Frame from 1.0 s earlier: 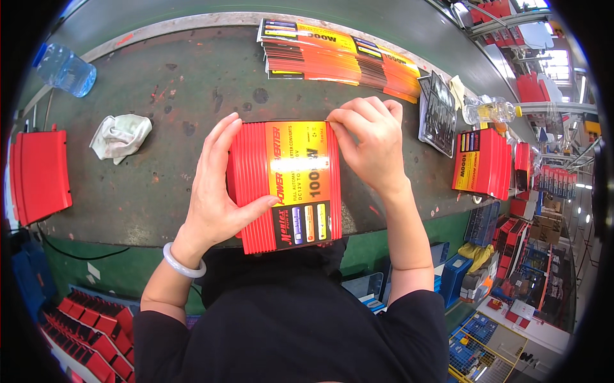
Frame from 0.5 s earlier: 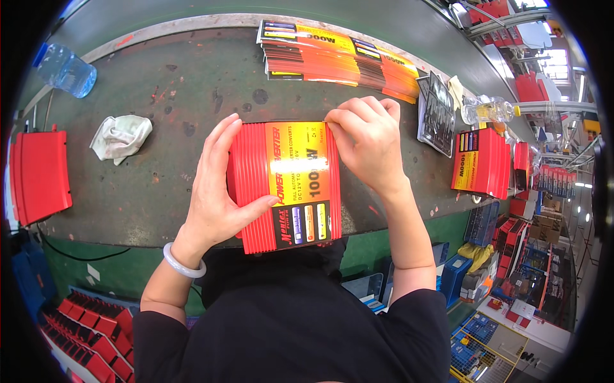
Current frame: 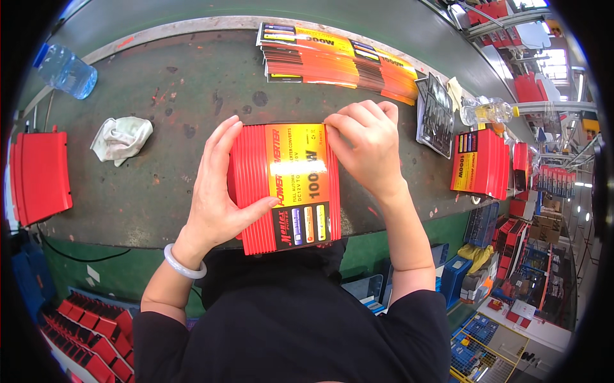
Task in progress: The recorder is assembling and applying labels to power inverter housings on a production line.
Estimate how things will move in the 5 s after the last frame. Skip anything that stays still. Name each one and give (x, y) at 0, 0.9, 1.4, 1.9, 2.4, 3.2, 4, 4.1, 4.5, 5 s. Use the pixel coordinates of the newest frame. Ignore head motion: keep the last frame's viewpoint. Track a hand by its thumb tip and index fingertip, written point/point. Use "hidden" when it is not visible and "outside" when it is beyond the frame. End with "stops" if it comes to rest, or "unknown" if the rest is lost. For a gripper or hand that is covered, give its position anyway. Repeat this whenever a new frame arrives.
crumpled white cloth: (122, 139) (122, 139) (122, 139) (126, 135) (310, 96) (275, 112) (302, 90) (305, 90) (300, 87) (291, 82)
right hand: (335, 126)/(335, 125) (333, 128)/(335, 128) (340, 113)/(340, 112) (224, 82)/(217, 50) (320, 91)/(307, 69) (272, 116)/(268, 108) (295, 85)/(289, 80) (299, 86)/(293, 80) (297, 84)/(291, 79) (287, 80)/(283, 75)

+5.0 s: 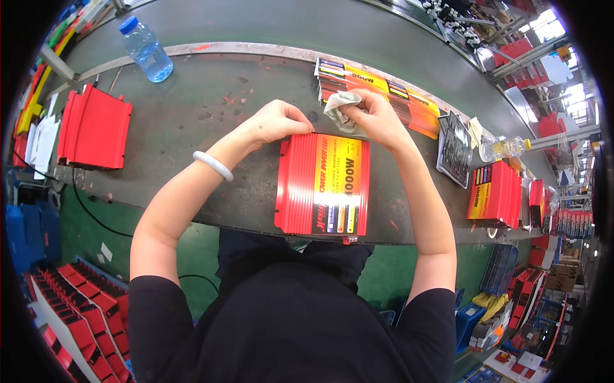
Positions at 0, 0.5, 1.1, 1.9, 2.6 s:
red power inverter with yellow 1000W label: (323, 186) (323, 186) (357, 199) (423, 199) (417, 201)
crumpled white cloth: (342, 110) (218, 83) stops
left hand: (310, 128)/(309, 131) (255, 204)/(264, 190) (307, 226)/(314, 208) (394, 195)/(395, 145) (400, 213)/(401, 143)
right hand: (340, 107)/(336, 104) (285, 80)/(286, 71) (380, 150)/(376, 154) (441, 207)/(444, 191) (442, 204)/(434, 197)

